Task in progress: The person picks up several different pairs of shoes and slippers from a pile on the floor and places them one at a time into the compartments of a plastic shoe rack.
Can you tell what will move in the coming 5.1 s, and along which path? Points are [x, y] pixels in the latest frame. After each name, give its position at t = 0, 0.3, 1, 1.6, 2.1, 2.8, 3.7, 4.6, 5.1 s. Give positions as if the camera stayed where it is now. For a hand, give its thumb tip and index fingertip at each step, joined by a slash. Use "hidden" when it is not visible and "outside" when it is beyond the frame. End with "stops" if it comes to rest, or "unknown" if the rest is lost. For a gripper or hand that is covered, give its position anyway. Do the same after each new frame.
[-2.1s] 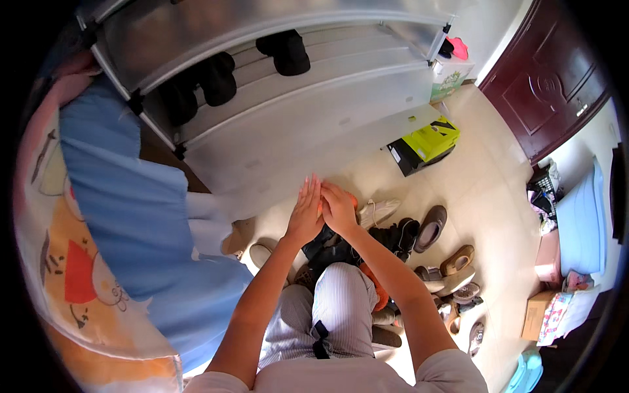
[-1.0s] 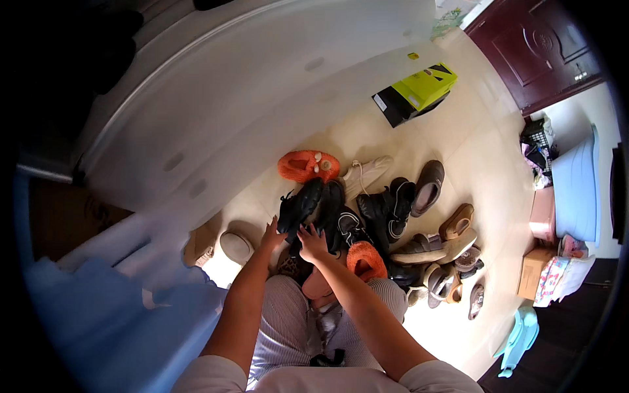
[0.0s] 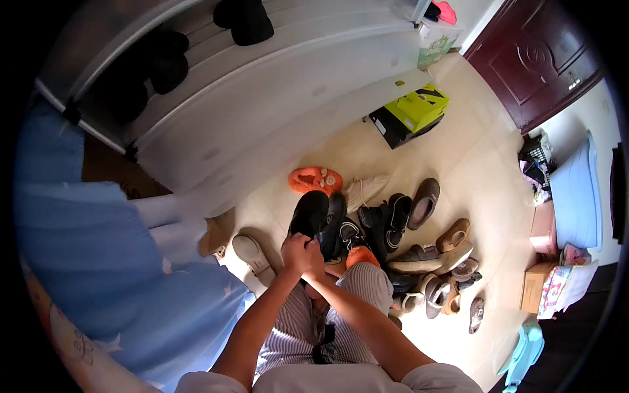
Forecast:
black leather lace-up shoe: [310, 216] [328, 200] [303, 134] [212, 60] [213, 54] [220, 43] [216, 40] [212, 41] [219, 35]
black leather shoe: [248, 22] [248, 22] [248, 22] [248, 22] [248, 22] [248, 22] [248, 22] [269, 13] [259, 22]
left hand: [315, 241]/[309, 240] [327, 250]/[327, 247] [331, 241]/[332, 230] [255, 107]/[265, 90] [260, 101]/[209, 77] [236, 79]/[219, 56] [235, 93]/[219, 54] [229, 67]/[210, 44] [239, 71]/[216, 43]
right hand: [293, 254]/[309, 236] [307, 251]/[318, 235] [291, 217]/[293, 185] [244, 120]/[239, 79] [235, 100]/[248, 58] [231, 69]/[250, 28] [234, 65]/[248, 24] [252, 45]/[265, 11] [268, 52]/[289, 22]

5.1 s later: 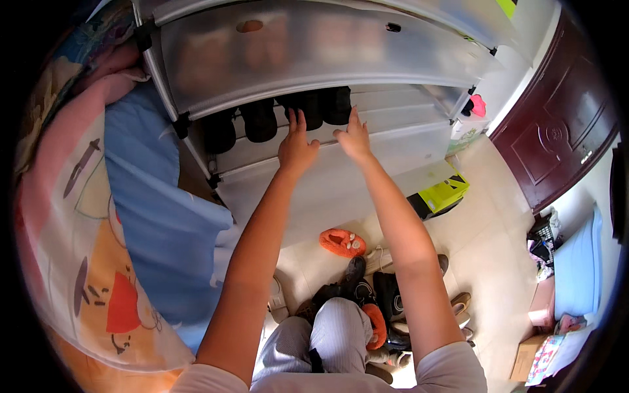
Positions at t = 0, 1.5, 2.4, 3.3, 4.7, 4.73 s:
left hand: [312, 142]/[298, 112] [343, 355]/[350, 344] unknown
right hand: [336, 131]/[355, 109] [349, 351]/[353, 346] unknown

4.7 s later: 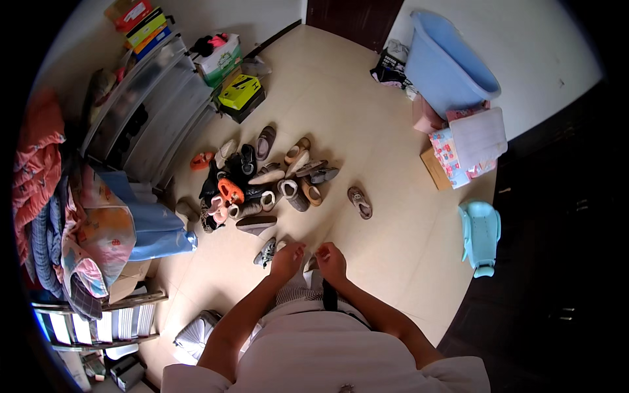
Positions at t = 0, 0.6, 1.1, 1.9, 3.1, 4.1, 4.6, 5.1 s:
brown fuzzy slipper with white logo: [360, 202] [360, 202] [360, 202] [360, 202] [360, 202] [360, 202] [360, 202] [351, 188]
left hand: [304, 253]/[305, 245] [297, 230]/[301, 221] [360, 230]/[364, 218] [395, 216]/[395, 206] [378, 164]/[377, 162] [380, 186]/[376, 188] [362, 187]/[351, 186] [363, 189]/[355, 185]
right hand: [319, 252]/[323, 249] [316, 234]/[318, 232] [371, 219]/[371, 215] [399, 209]/[400, 206] [386, 160]/[387, 158] [386, 183]/[385, 184] [362, 184]/[362, 188] [357, 184]/[356, 186]

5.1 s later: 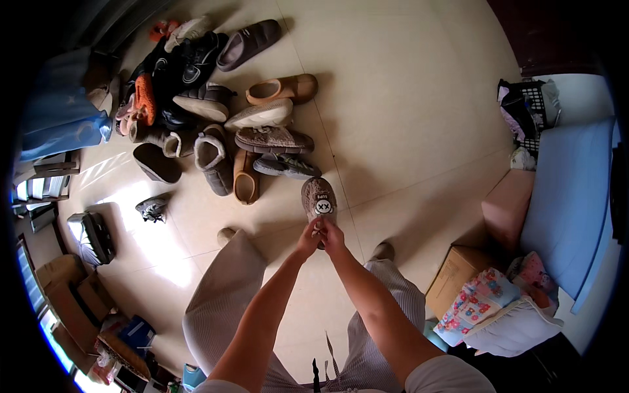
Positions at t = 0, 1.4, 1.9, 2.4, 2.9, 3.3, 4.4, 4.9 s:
brown fuzzy slipper with white logo: [319, 206] [240, 230] [169, 210] [114, 187] [244, 156] [375, 129] [397, 6] outside
left hand: [323, 238]/[321, 218] [210, 377]/[163, 349] [119, 370]/[89, 343] unknown
right hand: [325, 218]/[322, 219] [194, 352]/[200, 344] [90, 372]/[98, 364] unknown

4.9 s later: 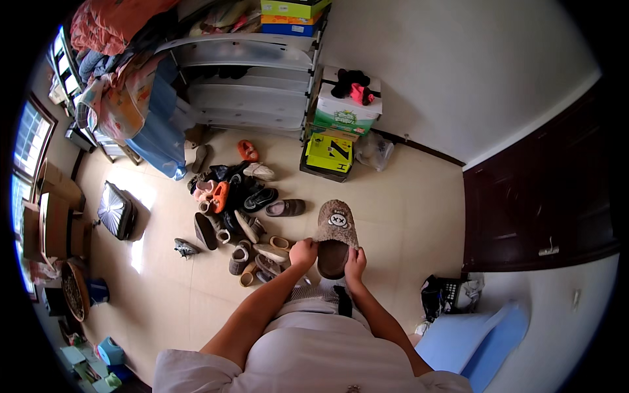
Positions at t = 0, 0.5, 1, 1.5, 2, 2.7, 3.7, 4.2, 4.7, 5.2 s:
brown fuzzy slipper with white logo: [335, 237] [332, 186] [338, 171] [335, 171] [316, 161] [251, 140] [250, 99] [264, 92] [261, 85] [265, 79]
left hand: [317, 243]/[311, 246] [318, 201]/[315, 209] [328, 190]/[325, 196] [328, 190]/[324, 196] [309, 180]/[307, 186] [245, 159]/[245, 165] [249, 119]/[249, 131] [261, 105]/[267, 114] [262, 98]/[269, 108] [257, 87]/[266, 94]
right hand: [352, 247]/[352, 252] [350, 191]/[352, 196] [355, 174]/[356, 178] [352, 170]/[354, 174] [334, 159]/[337, 164] [270, 141]/[275, 145] [262, 101]/[264, 105] [276, 94]/[277, 99] [266, 98]/[266, 91] [271, 90]/[268, 82]

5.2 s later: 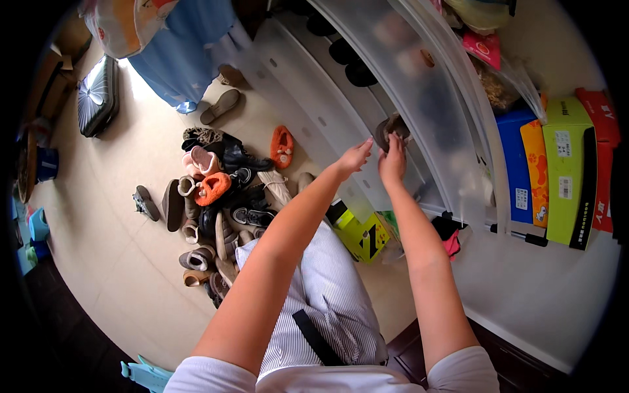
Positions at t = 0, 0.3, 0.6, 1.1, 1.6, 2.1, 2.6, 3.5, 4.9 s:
left hand: [372, 138]/[370, 148] [383, 133]/[383, 136] [393, 138]/[394, 139] [341, 190]/[347, 182] [276, 245]/[283, 231] [241, 294]/[245, 288] [312, 331]/[310, 320] [353, 355]/[344, 350] outside
right hand: [381, 151]/[390, 135] [390, 146]/[397, 132] [390, 145]/[399, 130] [349, 201]/[352, 188] [289, 243]/[287, 239] [255, 295]/[252, 294] [305, 322]/[306, 317] [364, 347]/[372, 341] outside

